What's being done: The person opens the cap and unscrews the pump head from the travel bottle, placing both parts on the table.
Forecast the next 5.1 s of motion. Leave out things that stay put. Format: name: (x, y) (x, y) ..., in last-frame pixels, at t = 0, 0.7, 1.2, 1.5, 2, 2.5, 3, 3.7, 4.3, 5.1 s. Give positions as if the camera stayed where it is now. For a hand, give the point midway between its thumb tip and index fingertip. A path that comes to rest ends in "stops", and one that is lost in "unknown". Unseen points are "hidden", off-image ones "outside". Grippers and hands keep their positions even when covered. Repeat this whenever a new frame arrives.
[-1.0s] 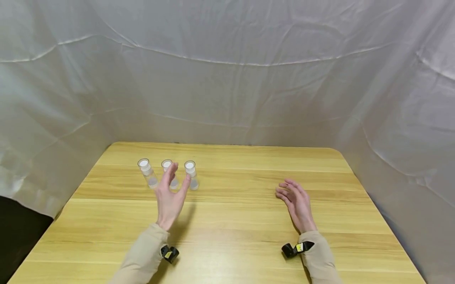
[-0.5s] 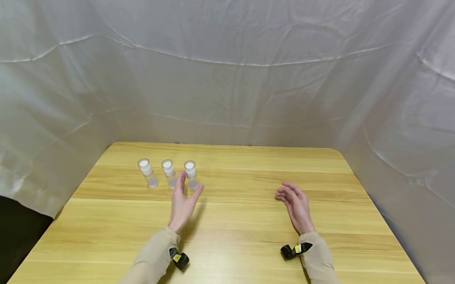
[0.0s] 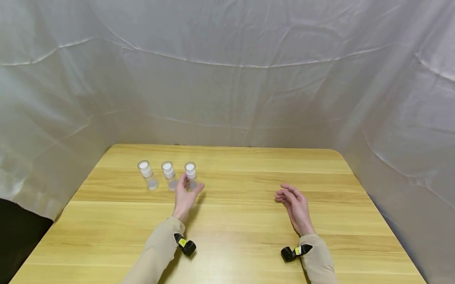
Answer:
clear travel bottle: (192, 182) (202, 187) (217, 196) (224, 203) (229, 207) stops
clear plastic cap: (191, 168) (200, 172) (217, 183) (224, 190) (229, 194) stops
white pump head: (191, 171) (200, 176) (217, 186) (224, 193) (229, 197) stops
left hand: (197, 178) (206, 183) (222, 195) (231, 203) (237, 206) stops

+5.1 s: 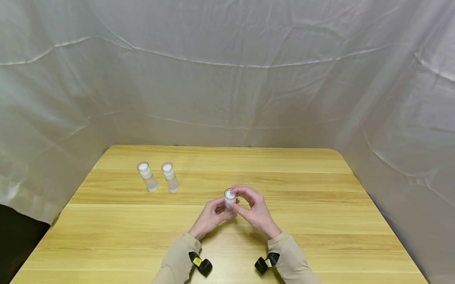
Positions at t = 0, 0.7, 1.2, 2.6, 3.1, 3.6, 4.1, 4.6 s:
clear plastic cap: (230, 195) (242, 184) (272, 180) (282, 188) stops
right hand: (231, 199) (242, 191) (270, 182) (281, 180) (235, 191) (229, 198) stops

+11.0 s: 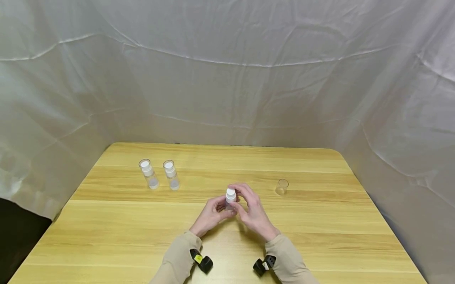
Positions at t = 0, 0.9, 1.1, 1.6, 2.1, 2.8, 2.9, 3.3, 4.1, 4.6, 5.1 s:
clear travel bottle: (230, 207) (230, 208) (230, 207) (230, 208) (230, 205) (230, 204) (230, 204) (231, 203) (230, 202) (227, 188) (226, 178)
white pump head: (231, 195) (232, 195) (232, 195) (232, 195) (234, 191) (252, 184) stops
left hand: (239, 205) (239, 204) (239, 205) (239, 205) (239, 204) (239, 204) (239, 204) (239, 204) (238, 202) (231, 188) (230, 179)
right hand: (231, 196) (229, 195) (230, 195) (229, 196) (236, 191) (252, 184) (253, 184) (253, 185) (255, 186) (255, 190) (255, 195)

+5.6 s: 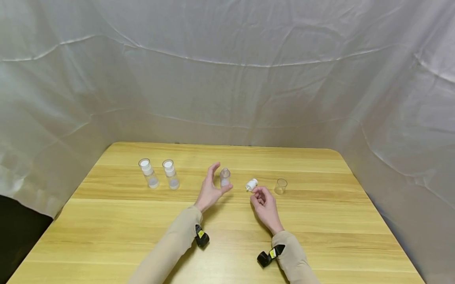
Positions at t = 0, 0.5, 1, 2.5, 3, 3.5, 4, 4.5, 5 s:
clear travel bottle: (172, 180) (172, 180) (172, 180) (171, 179) (174, 181) (193, 187) (221, 201) (229, 208) (231, 211)
clear plastic cap: (168, 165) (168, 165) (168, 165) (168, 166) (171, 167) (190, 173) (221, 188) (230, 194) (232, 197)
left hand: (227, 174) (206, 163) (177, 160) (178, 174) (182, 176) (200, 183) (229, 196) (237, 202) (239, 206)
right hand: (253, 195) (252, 195) (252, 194) (251, 194) (252, 194) (254, 191) (248, 187) (235, 197) (233, 202)

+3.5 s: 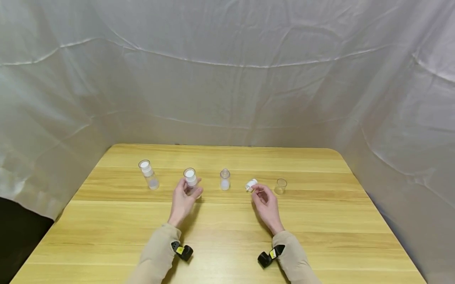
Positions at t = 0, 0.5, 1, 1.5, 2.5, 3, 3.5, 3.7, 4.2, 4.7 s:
clear travel bottle: (193, 188) (221, 201) (229, 208) (231, 211) stops
clear plastic cap: (190, 174) (220, 188) (230, 194) (232, 197) (232, 198) (233, 196) (246, 184) (255, 183) (270, 188) (280, 194)
left hand: (200, 183) (229, 196) (237, 203) (239, 207) stops
right hand: (254, 191) (248, 188) (234, 197) (233, 202) (232, 201) (233, 198) (244, 189) (252, 187) (269, 189) (279, 194)

